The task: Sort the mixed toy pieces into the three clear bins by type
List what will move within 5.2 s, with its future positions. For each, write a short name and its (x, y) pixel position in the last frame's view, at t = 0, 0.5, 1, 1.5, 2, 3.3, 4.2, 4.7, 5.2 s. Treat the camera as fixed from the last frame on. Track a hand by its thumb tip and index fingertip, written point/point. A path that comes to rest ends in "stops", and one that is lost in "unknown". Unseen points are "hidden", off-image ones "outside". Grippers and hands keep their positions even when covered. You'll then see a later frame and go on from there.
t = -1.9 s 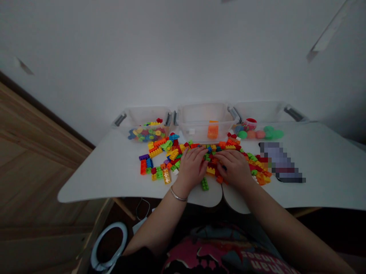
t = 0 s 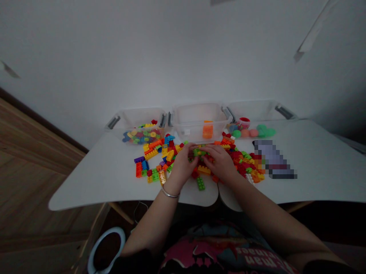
light green toy piece: (198, 152) (201, 156) (171, 148) (163, 150) hidden hidden hidden hidden (161, 151)
tiny orange toy piece: hidden hidden hidden (208, 157) (259, 110) hidden hidden hidden hidden
light blue toy piece: (169, 139) (169, 139) (169, 139) (169, 139) (169, 139) (169, 139) (170, 140) (177, 141) (202, 157)
left hand: (197, 157)/(196, 145) (199, 158)/(205, 151) (173, 151)/(174, 146) (167, 149)/(165, 143) (174, 143)/(173, 136) (174, 143)/(173, 140) (173, 144)/(171, 138) (178, 145)/(177, 139) (203, 160)/(200, 156)
right hand: (204, 156)/(198, 150) (205, 158)/(200, 156) (206, 158)/(203, 154) (205, 157)/(202, 155) (257, 111)/(254, 107) (207, 158)/(202, 153) (205, 161)/(200, 158) (205, 161)/(200, 156) (204, 162)/(201, 153)

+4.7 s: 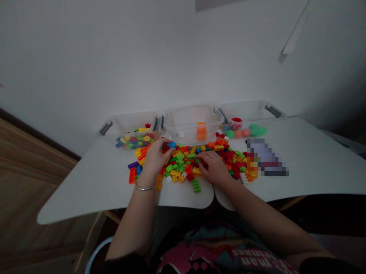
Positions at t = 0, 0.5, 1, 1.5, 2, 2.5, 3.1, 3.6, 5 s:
light blue toy piece: (171, 145) (196, 160) (200, 160) (229, 128) (249, 112) hidden hidden hidden hidden
left hand: (173, 148)/(171, 143) (198, 162)/(194, 159) (191, 160)/(192, 156) (190, 161)/(192, 153) (191, 161)/(192, 153) (191, 161)/(192, 153) (188, 162)/(191, 154) stops
right hand: (200, 163)/(195, 159) (198, 165)/(195, 156) (200, 163)/(198, 158) (225, 131)/(229, 126) (249, 113)/(250, 111) (249, 109)/(248, 108) (194, 151)/(187, 149) (191, 150)/(186, 149) (249, 119)/(250, 116)

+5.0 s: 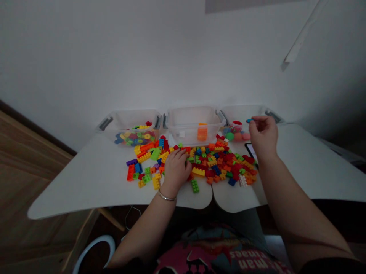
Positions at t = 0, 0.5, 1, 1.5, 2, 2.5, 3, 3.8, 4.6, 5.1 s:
left hand: (187, 161)/(190, 156) (187, 161)/(190, 156) (187, 161)/(190, 156) (188, 160)/(190, 156) (186, 161)/(188, 156) (189, 161)/(190, 157) (186, 161)/(189, 155) (197, 165)/(199, 160) (169, 145)/(168, 139) (166, 137)/(168, 138)
right hand: (250, 121)/(252, 119) (252, 117)/(253, 117) (253, 119)/(252, 117) (228, 144)/(225, 142) (218, 155)/(215, 149) (218, 155)/(214, 148) (202, 174)/(197, 169) (198, 176)/(196, 170) stops

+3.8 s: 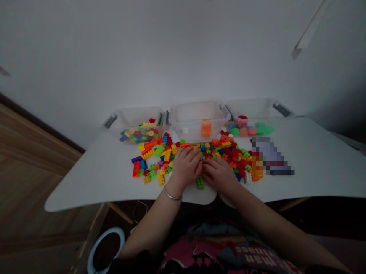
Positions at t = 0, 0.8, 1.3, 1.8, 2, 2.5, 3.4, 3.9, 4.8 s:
round red toy piece: (166, 135) hidden hidden hidden hidden (170, 137) (206, 161) (227, 157) (245, 114)
left hand: (200, 162)/(203, 157) (172, 142)/(172, 135) (170, 134)/(171, 135) (170, 138)/(171, 139) (169, 136)/(170, 138) (170, 139)/(173, 136) (202, 163)/(206, 155) (200, 163)/(203, 159) (199, 163)/(202, 159)
right hand: (202, 172)/(200, 167) (202, 172)/(200, 166) (202, 172)/(200, 166) (203, 172)/(200, 166) (203, 172)/(199, 166) (204, 173)/(200, 166) (206, 165)/(204, 159) (217, 157)/(220, 154) (245, 115)/(248, 116)

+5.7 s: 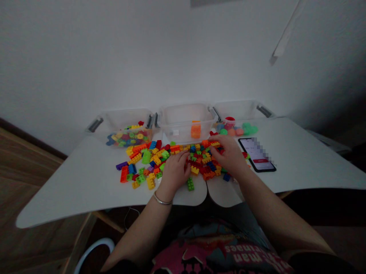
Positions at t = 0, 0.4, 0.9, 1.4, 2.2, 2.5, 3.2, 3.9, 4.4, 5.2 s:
long yellow brick: (194, 170) (194, 170) (192, 169) (195, 164) (195, 163) (203, 151) (196, 115) (180, 132) stops
left hand: (187, 164)/(190, 154) (186, 164)/(189, 154) (183, 162)/(190, 155) (193, 165)/(193, 155) (192, 165)/(192, 158) (189, 164)/(190, 153) (188, 165)/(192, 164) stops
right hand: (211, 146)/(208, 141) (196, 168)/(193, 160) (194, 173)/(192, 166) (195, 167)/(195, 164) (195, 168)/(196, 161) (203, 154)/(205, 147) (198, 117)/(198, 112) (193, 116)/(192, 114) (213, 145)/(211, 139) (204, 175)/(202, 170)

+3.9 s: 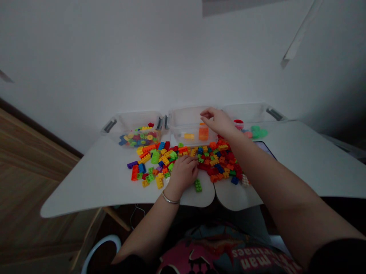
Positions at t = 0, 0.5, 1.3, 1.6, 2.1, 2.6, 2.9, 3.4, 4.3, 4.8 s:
small orange brick: hidden (213, 177) (213, 177) (213, 176) (215, 169) (214, 156) (224, 115) (206, 115) (187, 137) (187, 137)
right hand: (202, 118)/(201, 116) (222, 147)/(220, 141) (212, 176)/(210, 171) (211, 175)/(209, 174) (213, 171)/(212, 169) (212, 155)/(209, 152) (218, 115)/(217, 111) (203, 120)/(203, 117) (210, 133)/(206, 128) (205, 158)/(200, 149)

